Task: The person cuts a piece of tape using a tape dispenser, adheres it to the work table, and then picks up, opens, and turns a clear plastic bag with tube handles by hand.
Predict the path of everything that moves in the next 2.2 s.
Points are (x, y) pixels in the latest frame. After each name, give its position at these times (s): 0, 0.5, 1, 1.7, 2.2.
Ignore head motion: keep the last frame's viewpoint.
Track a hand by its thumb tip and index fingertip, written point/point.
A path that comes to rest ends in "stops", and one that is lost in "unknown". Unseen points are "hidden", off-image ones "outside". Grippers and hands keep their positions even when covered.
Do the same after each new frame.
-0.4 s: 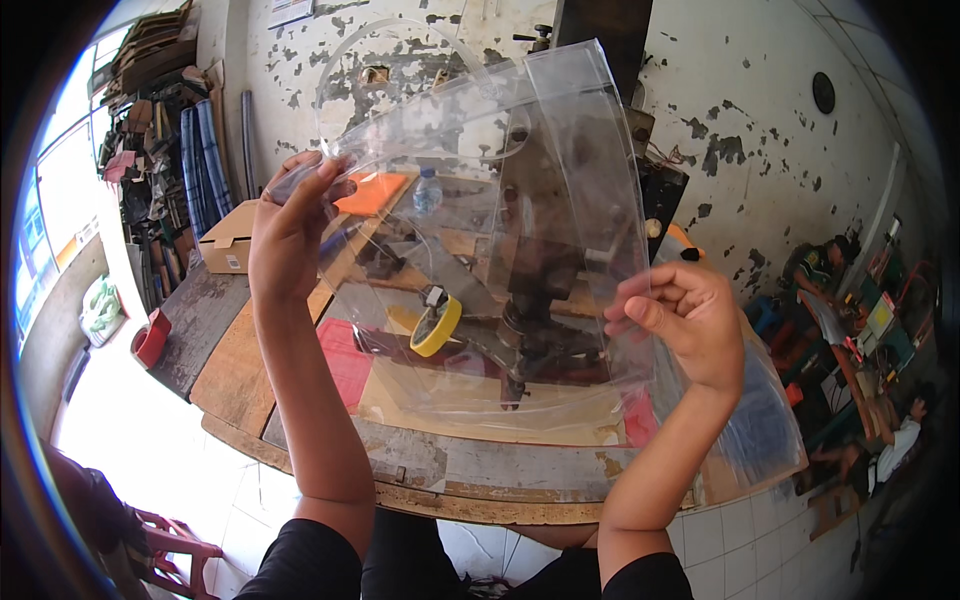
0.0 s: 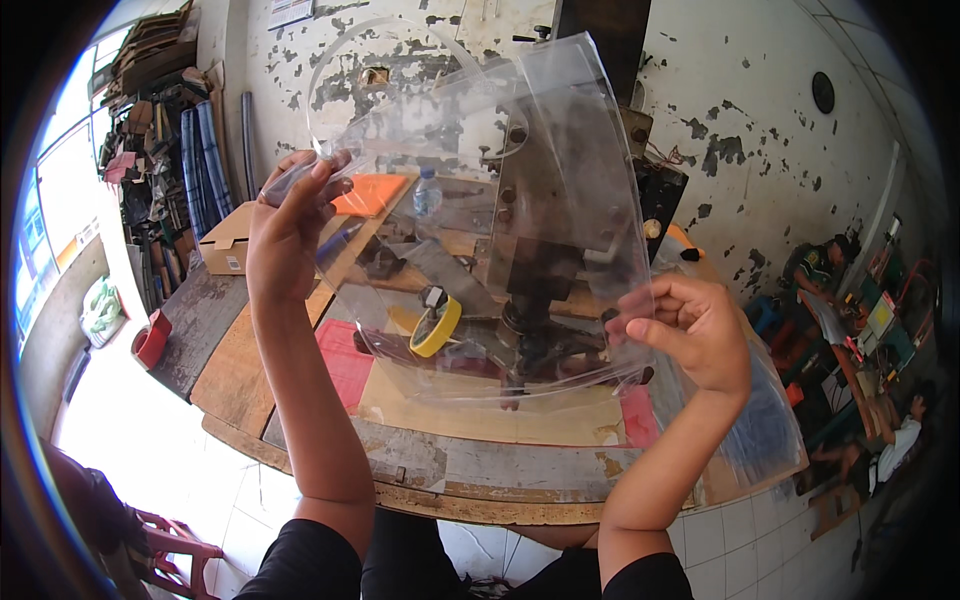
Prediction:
clear plastic bag with tube handles: (480, 240) (493, 307) (502, 335) (499, 337) (488, 380)
left hand: (314, 168)/(314, 155) (407, 214)/(388, 184) (433, 215)/(421, 181) (434, 230)/(427, 194) (439, 286)/(424, 188)
right hand: (635, 327)/(626, 305) (661, 280)/(657, 254) (681, 253)/(673, 242) (654, 274)/(660, 249) (641, 316)/(645, 287)

